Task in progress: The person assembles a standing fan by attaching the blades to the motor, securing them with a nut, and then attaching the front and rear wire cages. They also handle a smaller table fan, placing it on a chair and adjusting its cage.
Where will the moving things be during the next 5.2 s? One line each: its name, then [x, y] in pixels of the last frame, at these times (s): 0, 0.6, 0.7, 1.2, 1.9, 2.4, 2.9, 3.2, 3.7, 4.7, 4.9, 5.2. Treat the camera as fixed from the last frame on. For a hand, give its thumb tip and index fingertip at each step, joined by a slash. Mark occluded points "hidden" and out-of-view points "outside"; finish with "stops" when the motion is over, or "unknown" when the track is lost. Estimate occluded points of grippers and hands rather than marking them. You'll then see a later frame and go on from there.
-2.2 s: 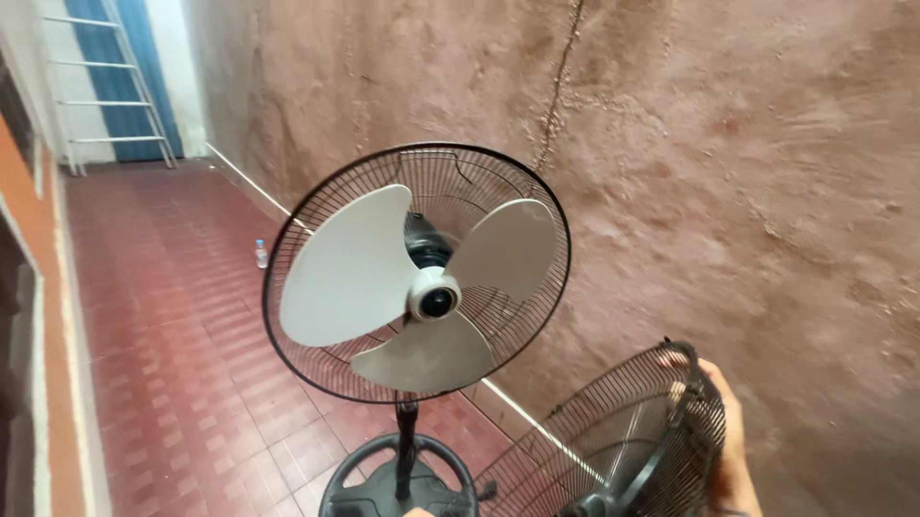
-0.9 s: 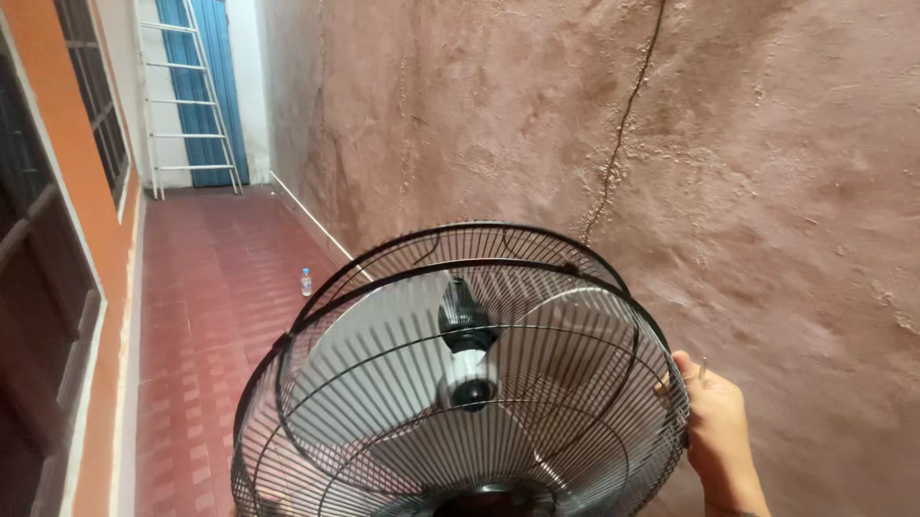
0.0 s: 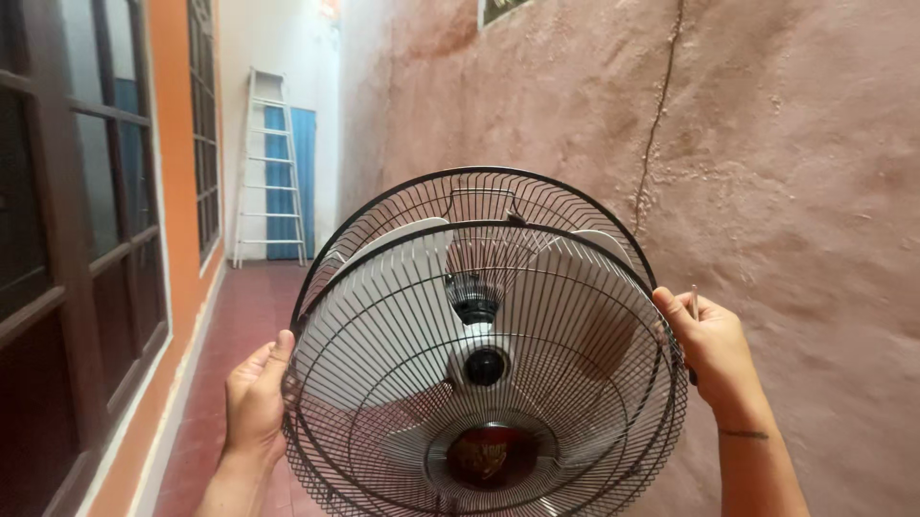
black wire front fan grille: [486, 395] [479, 377] [477, 375] [471, 357] [499, 464] [523, 495] [539, 506] [542, 509] [551, 515] outside outside outside
black-handled screwdriver: [694, 333] [706, 373] [706, 376] [712, 402] [732, 385] [742, 406] [764, 410] [766, 415] [772, 417] [801, 426] [788, 429] [772, 422]
left hand: [280, 342]/[305, 346] [247, 357]/[272, 368] [243, 364]/[267, 384] [245, 403]/[275, 415] [238, 415]/[265, 393] [402, 371]/[413, 362] [421, 393]/[427, 386] [416, 404]/[418, 378] [424, 424]/[424, 410] [441, 508]/[451, 455] [433, 489]/[443, 444] [401, 485]/[425, 439]
right hand: [663, 292]/[667, 321] [698, 329]/[679, 311] [692, 340]/[682, 307] [693, 364]/[692, 323] [703, 366]/[684, 377] [705, 384]/[691, 387] [726, 386]/[711, 389] [726, 394]/[712, 399] [731, 397]/[720, 405] [746, 404]/[738, 407] [737, 406]/[733, 410] [725, 400]/[725, 404]

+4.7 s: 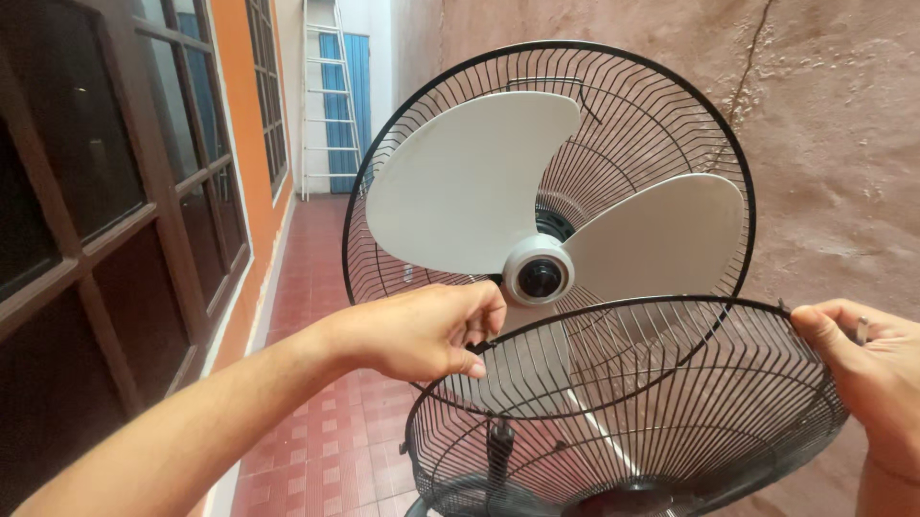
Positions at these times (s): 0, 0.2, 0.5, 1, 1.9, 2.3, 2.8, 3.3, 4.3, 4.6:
black wire front fan grille: [625, 419] [619, 418] [609, 397] [579, 409] [559, 402] [585, 399] [584, 389] [605, 402] [496, 376] [538, 370]
black-handled screwdriver: [861, 333] [846, 336] [828, 321] [776, 298] [783, 331] [805, 317] [789, 315] [780, 289] [676, 246] [769, 257]
left hand: [479, 375]/[490, 331] [472, 362]/[482, 323] [443, 355]/[466, 318] [520, 295]/[531, 231] [479, 266]/[491, 260] [511, 305]/[493, 273] [480, 325]/[462, 281] [475, 327]/[481, 278] [460, 234]/[443, 264] [455, 194]/[445, 233]
right hand: [801, 311]/[791, 317] [790, 312]/[784, 319] [777, 300]/[776, 307] [727, 284]/[721, 296] [746, 304]/[735, 310] [753, 290]/[748, 309] [732, 286]/[739, 299] [732, 257]/[737, 281] [617, 244]/[637, 266] [720, 225]/[709, 219]

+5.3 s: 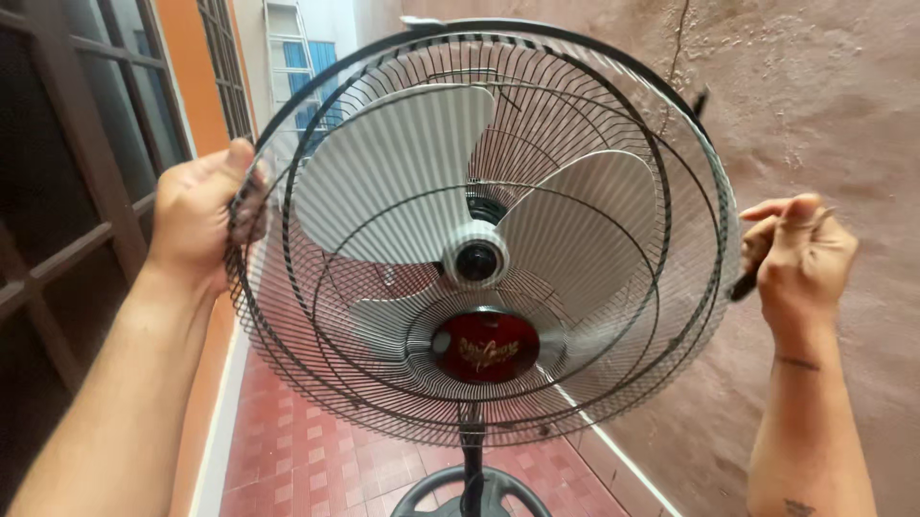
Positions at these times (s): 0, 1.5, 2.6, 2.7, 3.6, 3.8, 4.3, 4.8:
black wire front fan grille: [484, 273] [454, 204] [422, 141] [418, 137] [490, 192] [495, 201] [509, 219] [505, 230]
black-handled screwdriver: [762, 269] [738, 178] [622, 287] [622, 270] [628, 315] [624, 331] [605, 375] [600, 399]
left hand: [239, 143]/[262, 182] [162, 157]/[206, 210] [254, 269]/[281, 290] [251, 266]/[281, 279] [251, 268]/[286, 271] [236, 281]/[285, 273] [237, 270]/[280, 274] [272, 263]/[303, 270]
right hand: [802, 205]/[753, 231] [730, 65]/[703, 109] [667, 221]/[641, 236] [670, 207]/[645, 221] [673, 267]/[654, 276] [665, 288]/[646, 296] [640, 334]/[630, 336] [638, 357]/[622, 361]

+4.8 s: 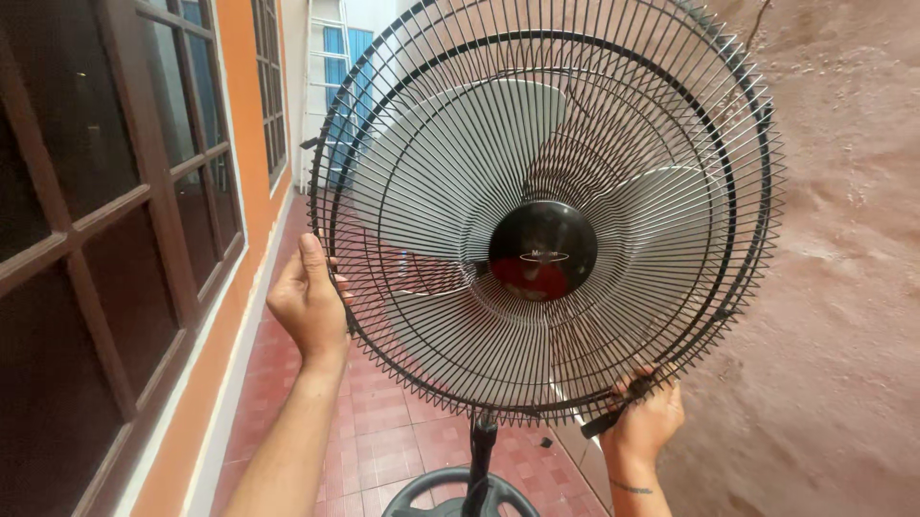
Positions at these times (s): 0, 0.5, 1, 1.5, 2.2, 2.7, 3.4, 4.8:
black wire front fan grille: [543, 227] [534, 245] [533, 253] [530, 260] [513, 258] [509, 257] [495, 257] [567, 263]
black-handled screwdriver: [621, 408] [605, 423] [600, 427] [592, 433] [599, 439] [657, 424] [750, 239] [749, 377]
left hand: [305, 240]/[334, 250] [306, 259]/[331, 266] [303, 266]/[328, 275] [303, 264]/[327, 273] [315, 273]/[317, 271] [308, 271]/[324, 284] [312, 257]/[317, 268] [392, 201]/[354, 156]
right hand: [664, 370]/[648, 372] [647, 384]/[633, 385] [639, 392]/[627, 392] [632, 399]/[617, 398] [629, 391]/[615, 393] [683, 374]/[690, 371] [729, 191]/[734, 170] [774, 318]/[746, 310]

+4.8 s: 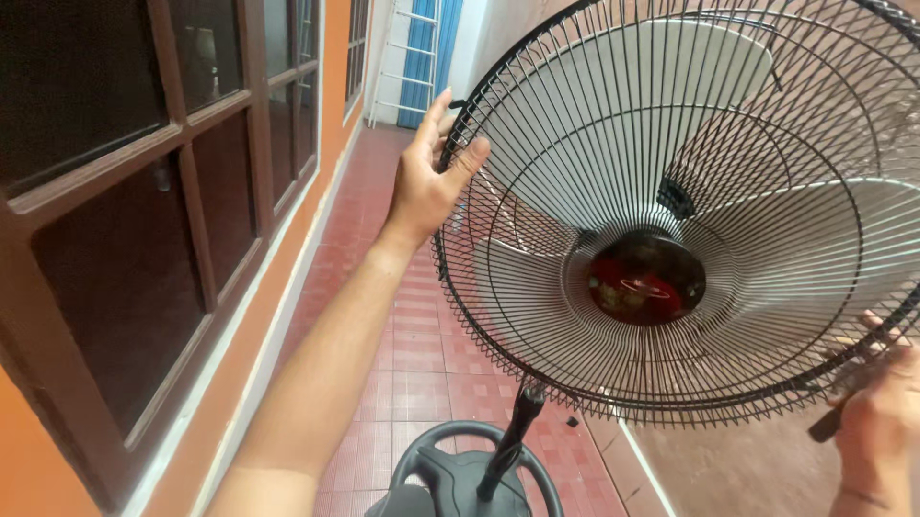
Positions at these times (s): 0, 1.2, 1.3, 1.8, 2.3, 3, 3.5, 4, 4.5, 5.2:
black wire front fan grille: [661, 244] [643, 246] [646, 244] [572, 241] [569, 238] [562, 243] [536, 237] [543, 228] [560, 237] [614, 248]
black-handled screwdriver: [848, 406] [784, 435] [761, 443] [687, 411] [696, 405] [735, 397] [701, 390] [716, 387] [697, 402] outside
left hand: [483, 147]/[446, 92] [442, 242]/[427, 227] [445, 273]/[438, 256] [405, 291]/[409, 289] [412, 285]/[425, 301] [412, 287]/[392, 284] [361, 219]/[370, 202] [370, 214]/[388, 208] [381, 205]/[399, 195] [477, 390]/[477, 368]
right hand: [903, 347]/[864, 331] [823, 379]/[806, 386] [802, 385]/[803, 379] [724, 366]/[760, 355] [719, 365]/[751, 350] [767, 349]/[756, 332] [723, 361]/[704, 327] [737, 365]/[700, 333] [755, 377]/[704, 338] [723, 467]/[714, 455]

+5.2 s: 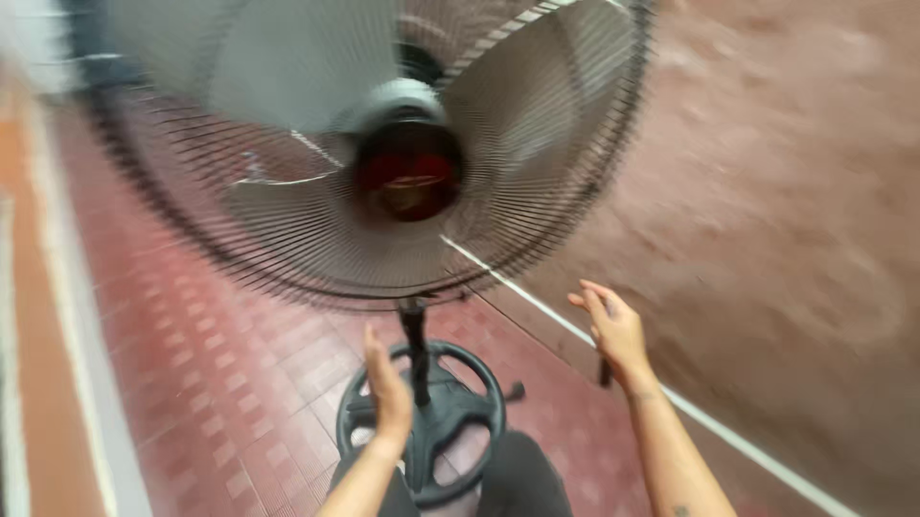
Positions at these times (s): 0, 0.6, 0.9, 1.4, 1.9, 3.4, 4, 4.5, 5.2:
black-handled screwdriver: [604, 362] hidden hidden hidden hidden hidden hidden hidden outside
left hand: [375, 347]/[368, 325] [677, 461]/[661, 374] outside unknown
right hand: [591, 296]/[584, 288] [774, 401]/[785, 365] outside unknown

